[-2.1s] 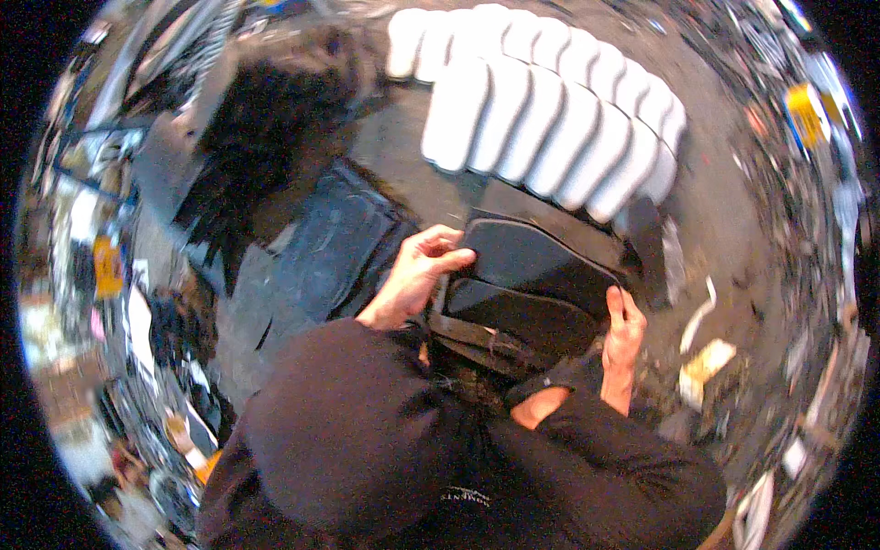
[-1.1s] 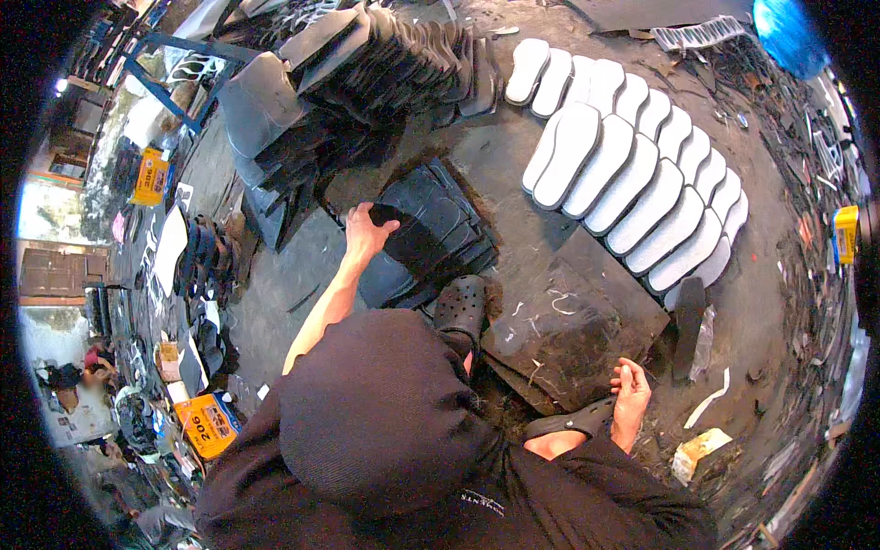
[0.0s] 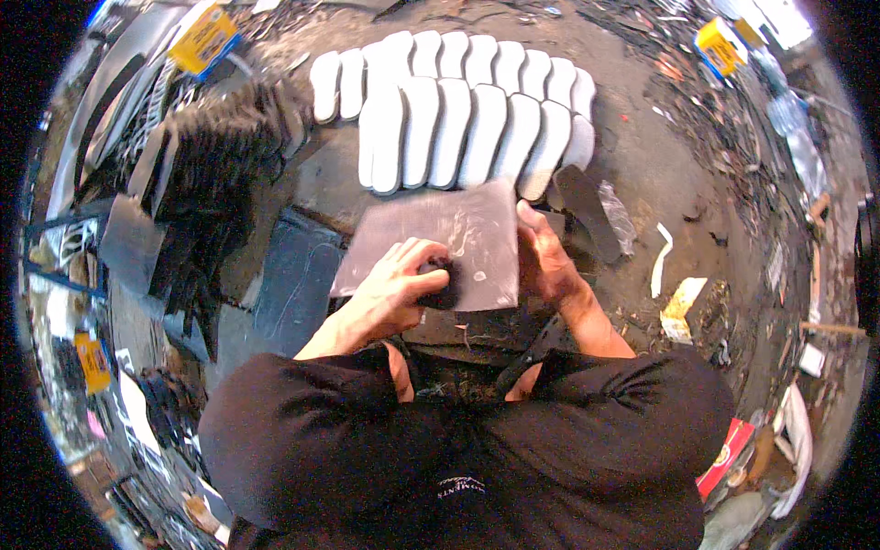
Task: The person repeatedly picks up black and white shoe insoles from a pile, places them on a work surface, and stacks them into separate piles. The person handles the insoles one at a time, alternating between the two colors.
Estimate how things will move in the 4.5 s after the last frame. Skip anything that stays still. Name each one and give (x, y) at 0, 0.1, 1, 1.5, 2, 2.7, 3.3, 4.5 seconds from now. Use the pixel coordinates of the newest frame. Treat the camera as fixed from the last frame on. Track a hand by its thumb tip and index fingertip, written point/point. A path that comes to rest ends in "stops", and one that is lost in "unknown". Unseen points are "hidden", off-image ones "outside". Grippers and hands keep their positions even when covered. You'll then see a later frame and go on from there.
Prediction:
black rubber sheet: (433, 247) (444, 239) (493, 271) (493, 271) (485, 282) (487, 300) (480, 285) (480, 285)
black and white insole: (588, 213) (588, 213) (593, 199) (691, 247) (646, 281) (665, 299) (491, 288) (492, 265)
left hand: (420, 302)/(434, 286) (441, 298)/(457, 284) (545, 208)/(548, 172) (496, 212)/(493, 177) (447, 293)/(416, 243) (445, 304)/(458, 297) (444, 279)/(440, 250) (434, 268)/(424, 247)
right hand: (519, 212)/(477, 235) (529, 219)/(503, 218) (593, 200)/(592, 177) (705, 242)/(690, 236) (671, 269)/(648, 252) (666, 330)/(644, 303) (543, 295)/(551, 273) (553, 286)/(562, 269)

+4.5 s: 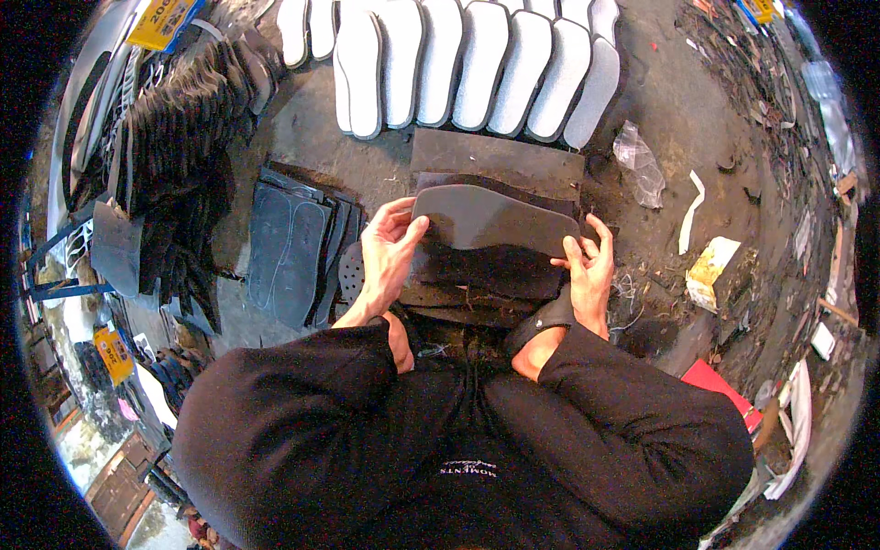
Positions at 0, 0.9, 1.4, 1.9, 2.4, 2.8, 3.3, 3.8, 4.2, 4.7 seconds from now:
black and white insole: (495, 220) (500, 205) (498, 207) (470, 206) (477, 196) stops
black and white insole: (293, 30) (293, 30) (293, 30) (293, 30) (293, 30) (288, 14) (229, 18) (449, 166) (484, 232) (593, 162)
left hand: (428, 221)/(416, 196) (422, 217)/(413, 202) (424, 207)/(413, 200) (409, 202)/(400, 200) (322, 48)/(278, 45) (308, 35)/(286, 42) (234, 8)/outside (365, 202)/(436, 197) (397, 221)/(417, 216) (431, 274)/(434, 248)
right hand: (569, 241)/(581, 218) (566, 233)/(574, 220) (563, 227)/(582, 228) (555, 220)/(565, 210) (579, 235)/(582, 227) (522, 252)/(524, 203) (552, 230)/(541, 188) (554, 218)/(554, 174) (585, 221)/(560, 207) (657, 226)/(647, 207)

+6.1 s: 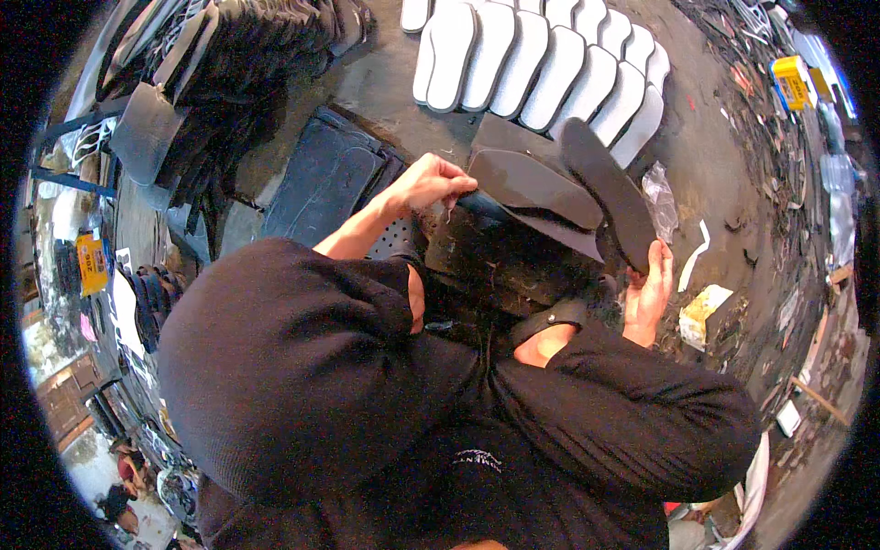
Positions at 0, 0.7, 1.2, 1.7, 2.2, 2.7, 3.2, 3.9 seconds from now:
black rubber sheet: (529, 213) (529, 208) (529, 208) (529, 208) (529, 208) (529, 208) (519, 187) (172, 54)
black and white insole: (533, 188) (534, 184) (534, 181) (534, 181) (534, 181) (534, 181) (527, 159) (167, 45)
black and white insole: (609, 192) (553, 204) (523, 232) (524, 233) (522, 232) (520, 232) (519, 220) (170, 68)
left hand: (472, 190)/(467, 196) (472, 191)/(476, 183) (451, 209)/(447, 205) (453, 209)/(448, 205) (455, 209)/(448, 208) (457, 213)/(447, 207) (448, 210)/(445, 199) (209, 100)/(198, 83)
right hand: (657, 245)/(655, 238) (624, 243)/(624, 231) (586, 254)/(594, 235) (584, 255)/(592, 236) (577, 252)/(589, 237) (576, 252)/(586, 253) (600, 238)/(599, 232) (595, 244)/(588, 237)

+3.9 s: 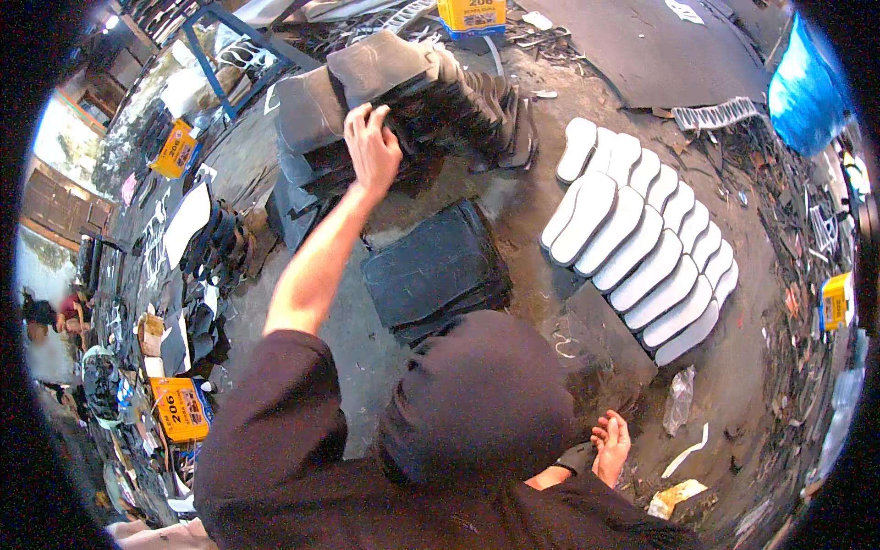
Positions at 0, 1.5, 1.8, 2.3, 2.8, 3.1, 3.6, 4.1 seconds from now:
black rubber sheet: (429, 268) (576, 380) stops
black and white insole: (576, 148) (576, 148) (576, 148) (576, 148) (580, 143) (579, 132) (614, 153) (659, 381)
left hand: (387, 133)/(388, 112) (546, 364)/(555, 346) (521, 357)/(523, 329) (556, 224)/(543, 207) (572, 172)/(548, 164) (570, 139)/(569, 142) (610, 175)/(615, 160) (519, 367)/(564, 345)
right hand: (614, 420)/(610, 412) (605, 413)/(613, 410) (597, 416)/(613, 412) (617, 418)/(624, 412) (601, 443)/(603, 438) (602, 443)/(602, 439) (623, 431)/(612, 422) (674, 428)/(681, 415)

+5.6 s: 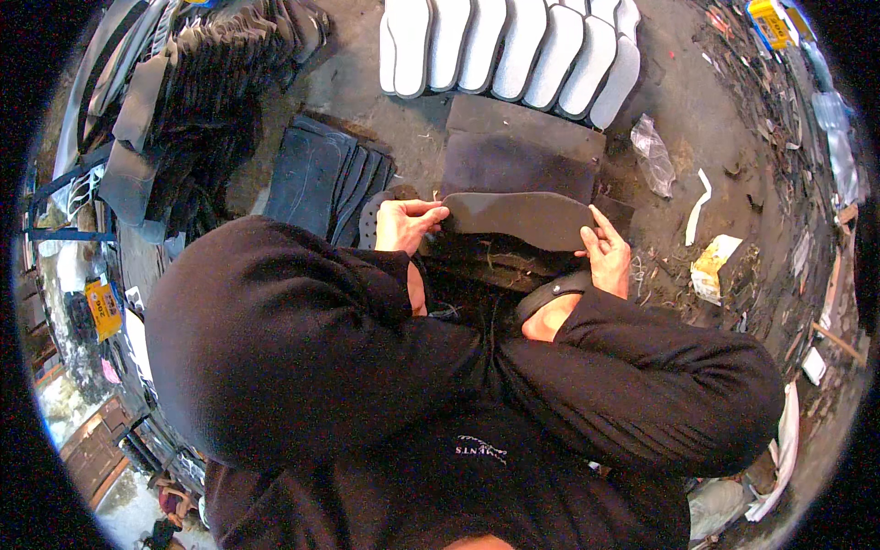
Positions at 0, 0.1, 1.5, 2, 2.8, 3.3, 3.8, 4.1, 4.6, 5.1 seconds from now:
black and white insole: (408, 43) (408, 43) (408, 43) (410, 33) (449, 82) (639, 121) (715, 173) (666, 175) stops
left hand: (445, 211)/(441, 208) (445, 209)/(441, 206) (441, 188)/(428, 184) (438, 81)/(390, 67) (527, 163)/(510, 121) (458, 164)/(464, 126) (443, 208)/(468, 188) (430, 104)/(421, 75) outside outside
right hand: (584, 229)/(591, 207) (584, 228)/(591, 206) (581, 217)/(596, 233) (585, 204)/(587, 218) (553, 181)/(542, 164) (633, 204)/(640, 187) (688, 236)/(701, 236) (656, 237)/(660, 235) (653, 260)/(654, 255) (651, 262)/(651, 258)

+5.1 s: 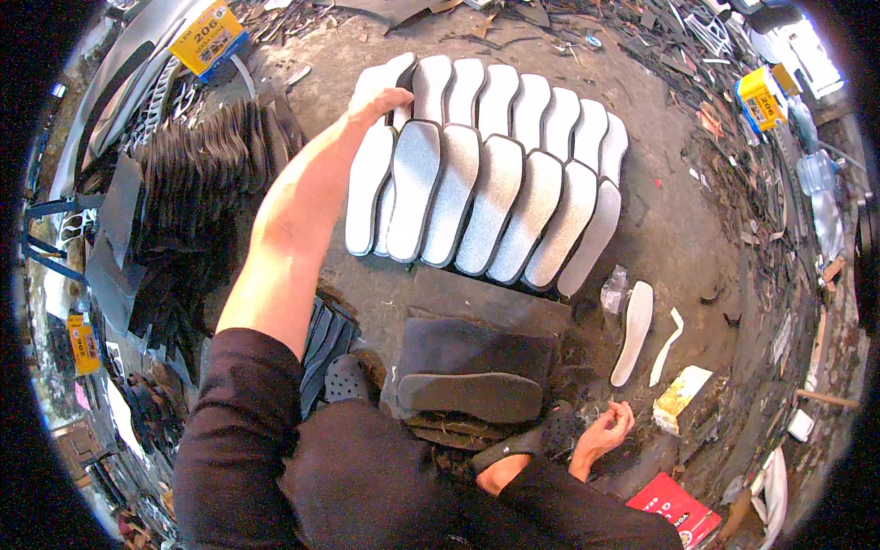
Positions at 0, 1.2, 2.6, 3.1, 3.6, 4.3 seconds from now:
black and white insole: (395, 80) (557, 338) (709, 393) (531, 404) (591, 373) (671, 398)
left hand: (414, 92)/(408, 83) (510, 330)/(520, 314) (586, 447)/(593, 427) (462, 357)/(484, 331) (463, 353)/(475, 321) (459, 379)/(475, 378)
right hand: (611, 411)/(612, 406) (531, 388)/(539, 342) (674, 440)/(687, 408) (564, 426)/(591, 396) (647, 416)/(635, 398) (643, 421)/(650, 406)

